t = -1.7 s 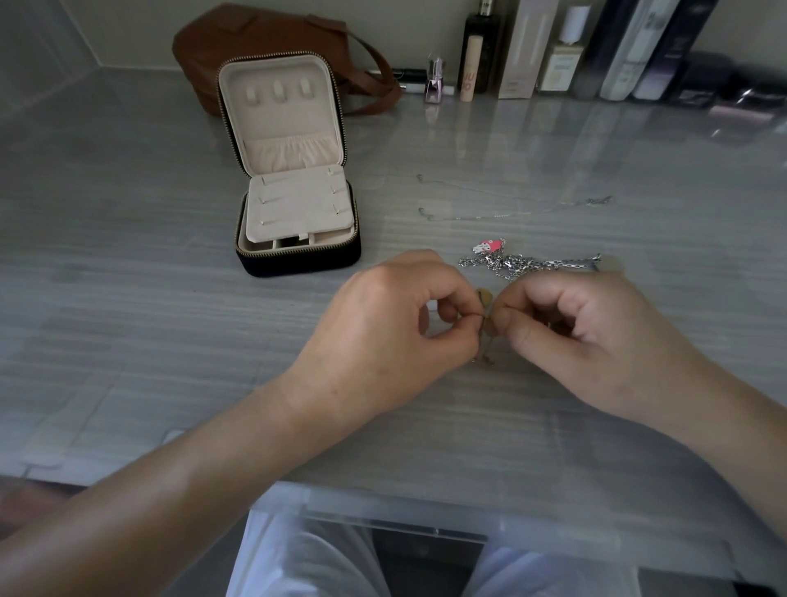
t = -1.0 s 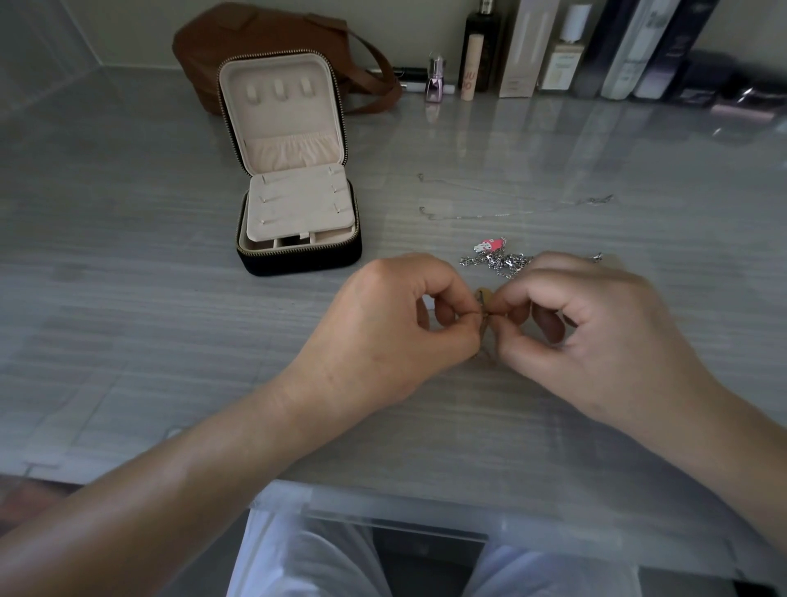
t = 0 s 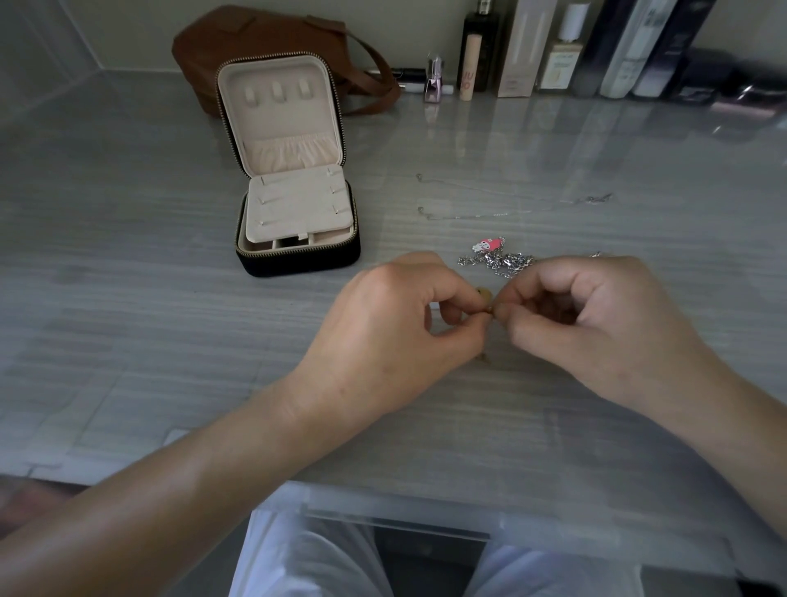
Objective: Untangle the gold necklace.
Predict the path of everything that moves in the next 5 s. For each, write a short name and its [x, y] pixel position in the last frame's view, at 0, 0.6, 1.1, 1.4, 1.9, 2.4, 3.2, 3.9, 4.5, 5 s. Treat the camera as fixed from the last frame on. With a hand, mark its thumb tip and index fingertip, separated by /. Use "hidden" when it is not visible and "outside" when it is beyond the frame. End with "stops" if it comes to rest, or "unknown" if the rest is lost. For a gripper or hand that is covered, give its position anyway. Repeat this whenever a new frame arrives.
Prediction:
gold necklace with round pendant: [487, 316] [488, 324] [485, 323] [481, 313] [478, 321] [480, 321] [480, 323] [480, 328] stops
left hand: [488, 318]/[492, 321] [479, 321]/[485, 326] [492, 313]/[498, 312] [474, 305]/[471, 328] [484, 329]/[479, 327] [489, 340]/[477, 338] [482, 333]/[470, 329] [492, 309]/[479, 330] [478, 333]/[470, 336] [488, 323]/[470, 346]
right hand: [495, 319]/[493, 329] [508, 332]/[497, 314] [498, 313]/[497, 309] [496, 316]/[490, 311] [503, 310]/[497, 300] [478, 347]/[472, 337] [479, 339]/[498, 335] [495, 344]/[507, 341] [494, 339]/[508, 338] [495, 336]/[508, 331]

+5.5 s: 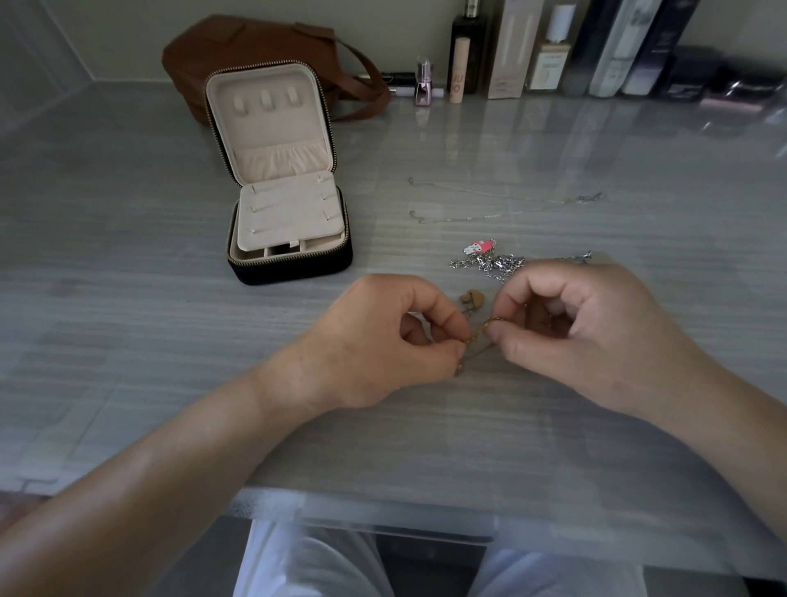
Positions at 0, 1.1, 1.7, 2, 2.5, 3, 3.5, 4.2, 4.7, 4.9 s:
gold necklace with round pendant: [472, 336] [462, 333] [460, 337] [461, 331] stops
left hand: [461, 354]/[465, 346] [461, 325]/[465, 331] [460, 318]/[464, 326] [461, 313]/[464, 322] [459, 311]/[463, 318] [459, 303]/[460, 310] stops
right hand: [484, 337]/[500, 337] [472, 320]/[473, 320] [479, 318]/[476, 322] [485, 311]/[486, 318] [476, 307]/[477, 314] [485, 306]/[487, 314] [479, 296]/[479, 305] [479, 294]/[476, 304] [477, 298]/[477, 307] [479, 291]/[483, 298]

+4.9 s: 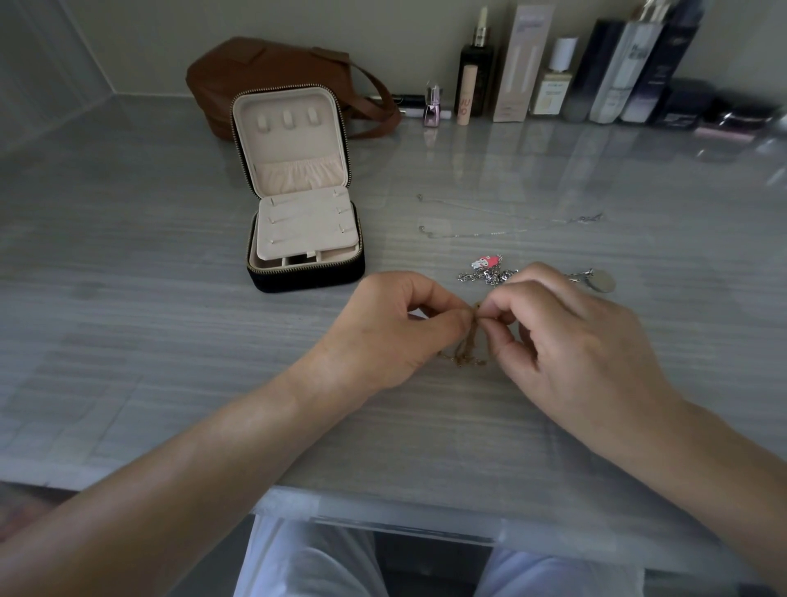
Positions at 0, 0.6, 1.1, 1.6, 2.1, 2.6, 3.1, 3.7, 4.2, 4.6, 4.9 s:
gold necklace with round pendant: [469, 337] [477, 334] [481, 333] [478, 329] [477, 324] [475, 330] [478, 339] [471, 318] [466, 323] [470, 318] [467, 314]
left hand: [469, 313]/[475, 322] [483, 310]/[487, 319] [482, 319]/[477, 325] [478, 309]/[472, 318] [475, 302]/[468, 306] [469, 314]/[469, 323] [460, 320]/[468, 308] [486, 306]/[475, 317] [462, 319]/[487, 307] [467, 295]/[484, 313] [485, 297]/[475, 303]
right hand: [488, 303]/[491, 311] [490, 302]/[487, 305] [493, 309]/[492, 310] [501, 296]/[501, 308] [489, 325]/[483, 302] [485, 320]/[478, 325] [499, 332]/[481, 333] [488, 303]/[479, 307] [493, 310]/[483, 317] [498, 308]/[501, 315] [501, 297]/[493, 317]

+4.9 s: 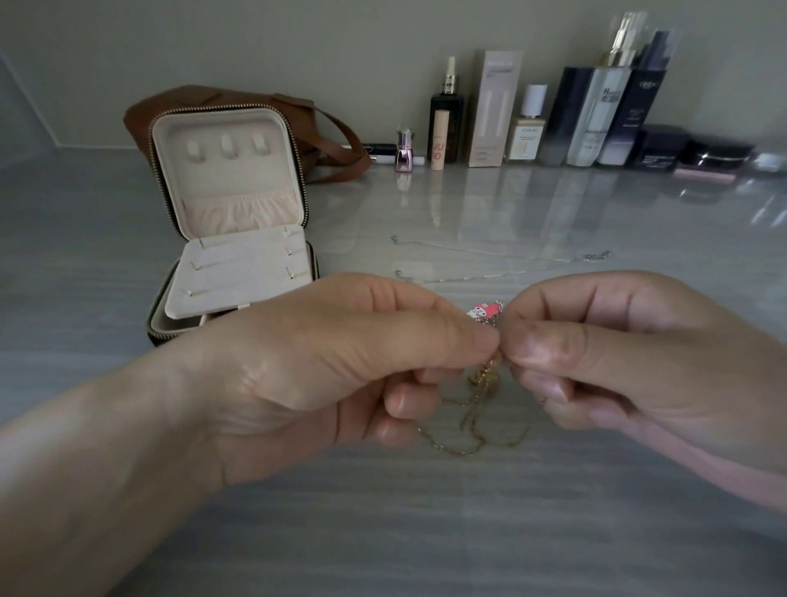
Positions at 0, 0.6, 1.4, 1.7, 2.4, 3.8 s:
gold necklace with round pendant: [480, 396] [462, 423] [472, 399] [474, 395] [475, 391] [492, 399]
left hand: [510, 365]/[492, 375] [484, 349]/[466, 360] [481, 344]/[487, 354] [495, 383]/[485, 374] [508, 382]/[492, 364] [484, 348]/[499, 350]
right hand: [539, 364]/[524, 398] [469, 416]/[471, 408] [518, 373]/[458, 346] [497, 368]/[457, 349] [542, 357]/[500, 343] [519, 359]/[494, 353]

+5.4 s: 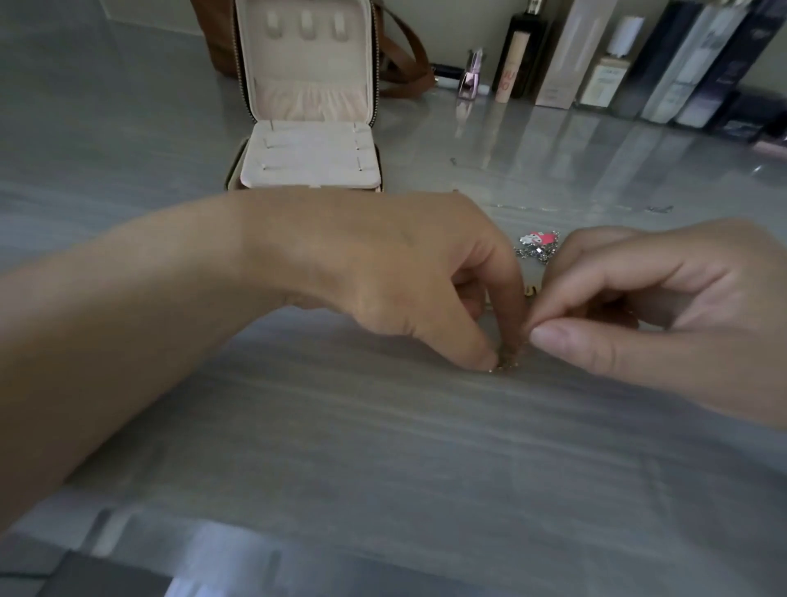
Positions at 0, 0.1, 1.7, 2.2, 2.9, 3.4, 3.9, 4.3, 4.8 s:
gold necklace with round pendant: hidden hidden [538, 309] [553, 305] [549, 300] [537, 288] [552, 289] [539, 299] [550, 299]

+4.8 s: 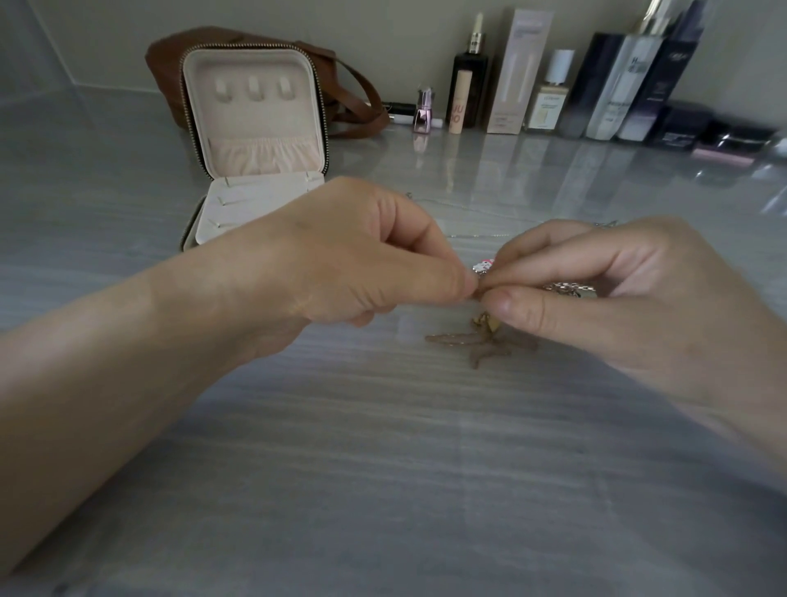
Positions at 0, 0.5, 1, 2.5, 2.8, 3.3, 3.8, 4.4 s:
gold necklace with round pendant: [483, 335] [482, 335] [482, 335] [483, 332] [483, 331] [491, 328] [491, 325] [494, 321]
left hand: [501, 322]/[468, 301] [522, 353]/[479, 314] [498, 307]/[475, 315] [479, 296]/[456, 308] [475, 296]/[456, 305] [499, 322]/[504, 316] [499, 323]/[500, 318] [512, 369]/[498, 318]
right hand: [474, 325]/[459, 292] [471, 331]/[455, 313] [469, 329]/[460, 322] [477, 314]/[476, 334] [512, 327]/[475, 320] [509, 284]/[473, 295] [499, 276]/[471, 295] [507, 272]/[488, 303]

